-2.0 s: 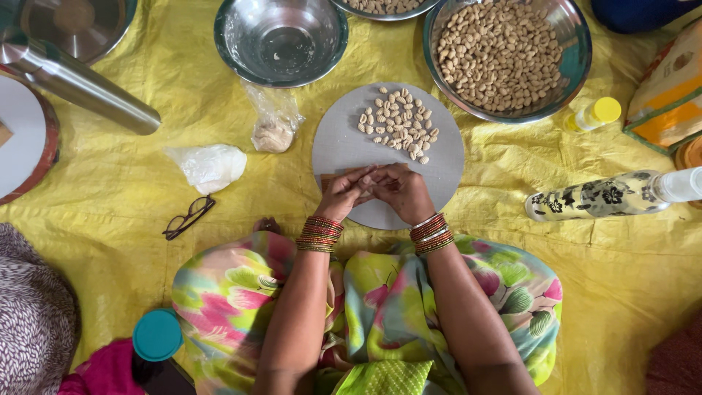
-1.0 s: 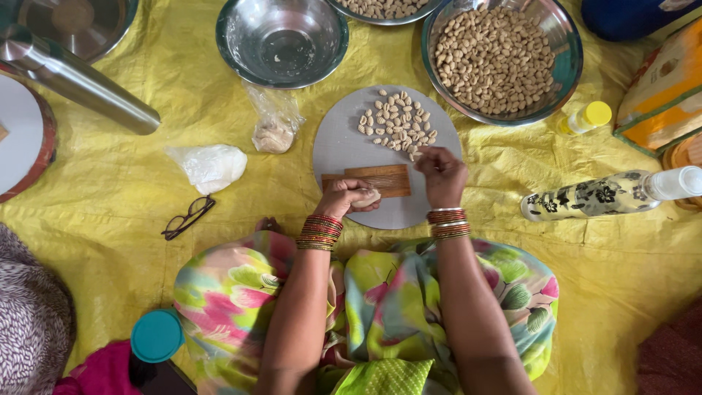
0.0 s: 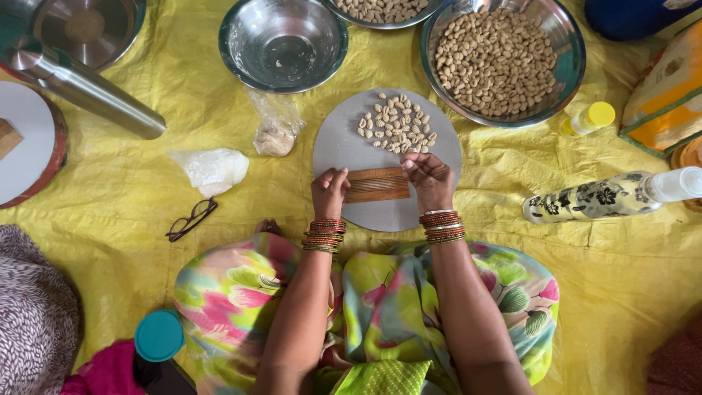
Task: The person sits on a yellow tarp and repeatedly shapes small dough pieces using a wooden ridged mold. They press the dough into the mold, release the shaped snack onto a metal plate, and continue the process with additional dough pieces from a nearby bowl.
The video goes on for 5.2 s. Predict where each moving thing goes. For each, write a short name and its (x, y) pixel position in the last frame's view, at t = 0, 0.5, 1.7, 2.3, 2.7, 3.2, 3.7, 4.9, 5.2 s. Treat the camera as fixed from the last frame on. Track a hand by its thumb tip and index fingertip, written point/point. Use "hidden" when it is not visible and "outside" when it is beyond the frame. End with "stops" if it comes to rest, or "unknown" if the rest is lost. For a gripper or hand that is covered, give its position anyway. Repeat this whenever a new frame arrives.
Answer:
ridged wooden mold: (370, 184) (368, 184) (366, 183) (359, 185) (353, 183) (352, 181) (357, 182) (362, 184) (364, 185)
small dough piece: (408, 163) (408, 158) hidden hidden hidden (372, 184) (379, 181) (387, 180) (390, 180)
left hand: (344, 168)/(344, 186) (335, 170)/(329, 174) (325, 169)/(318, 181) (344, 171)/(326, 187) (346, 170)/(331, 185) (347, 172)/(329, 186) stops
right hand: (407, 161)/(407, 157) (411, 159)/(407, 154) (407, 166)/(400, 165) (383, 178)/(375, 176) (373, 186)/(372, 179) (376, 184)/(378, 178) (384, 181)/(385, 178) (396, 181)/(394, 176) (401, 181)/(396, 177)

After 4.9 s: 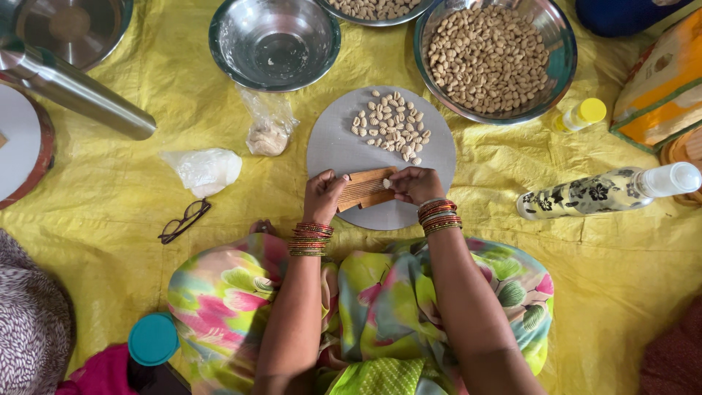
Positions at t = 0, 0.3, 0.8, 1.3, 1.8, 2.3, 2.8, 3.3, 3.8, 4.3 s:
palm-sized dough lump: hidden hidden hidden hidden hidden hidden (345, 191) (349, 184) (354, 185) (362, 193)
small dough piece: (386, 183) (389, 183) (388, 185) (399, 178) (411, 172) (422, 166) (427, 162) stops
left hand: (346, 177)/(328, 193) (345, 179)/(328, 194) (343, 172)/(327, 190) (338, 169)/(324, 188) (314, 169)/(317, 187) (333, 172)/(326, 155) (351, 174)/(347, 160) (352, 174)/(354, 159) (349, 171)/(357, 160) (360, 177)/(374, 188)
right hand: (395, 184)/(393, 179) (400, 184)/(395, 180) (411, 184)/(397, 177) (398, 178)/(396, 174) (424, 174)/(420, 170) (422, 179)/(430, 163) (431, 167)/(437, 154) (431, 166)/(438, 150) (365, 191)/(361, 175) (376, 185)/(372, 178)

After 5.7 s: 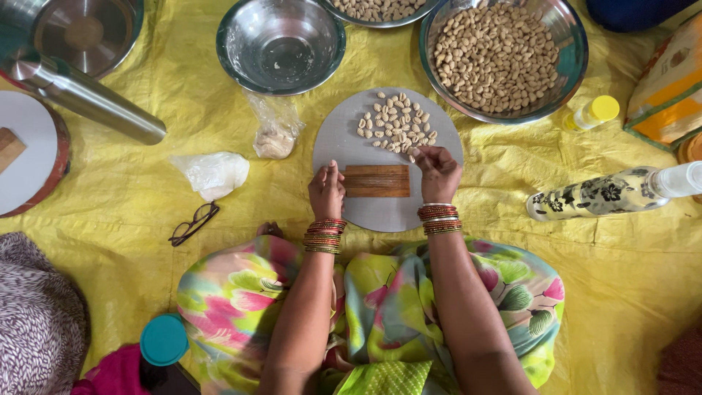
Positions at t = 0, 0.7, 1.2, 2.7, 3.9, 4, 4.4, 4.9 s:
small dough piece: (414, 153) (411, 153) hidden (382, 178) (395, 179) (396, 179) (398, 179) (406, 176)
left hand: (333, 162)/(340, 179) (331, 175)/(324, 181) (328, 178)/(319, 178) (340, 165)/(326, 183) (340, 167)/(327, 185) (339, 168)/(326, 185) (330, 167)/(325, 186) (314, 167)/(312, 182)
right hand: (418, 153)/(420, 149) (420, 157)/(413, 155) (405, 165)/(397, 170) (385, 179)/(385, 174) (402, 177)/(401, 176) (405, 177)/(403, 177) (405, 179)/(404, 180) (415, 172)/(408, 174)

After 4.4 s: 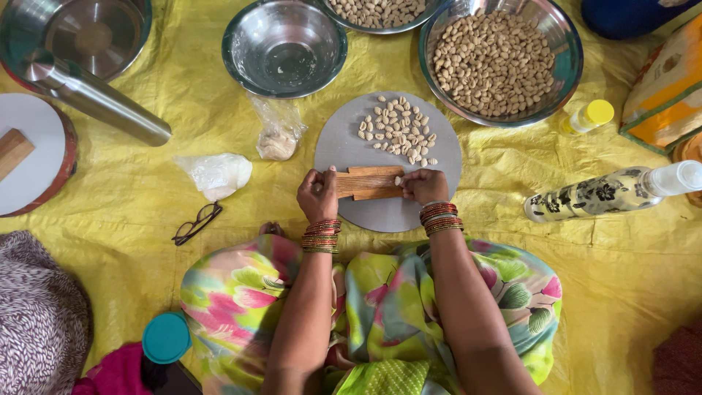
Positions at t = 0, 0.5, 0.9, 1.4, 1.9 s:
left hand: (331, 167)/(327, 186) (315, 168)/(314, 183) (320, 175)/(310, 173) (348, 185)/(355, 166) (358, 184)/(358, 169)
right hand: (405, 180)/(404, 180) (415, 173)/(408, 175) (414, 174)/(410, 172) (403, 172)/(407, 168) (428, 160)/(429, 158)

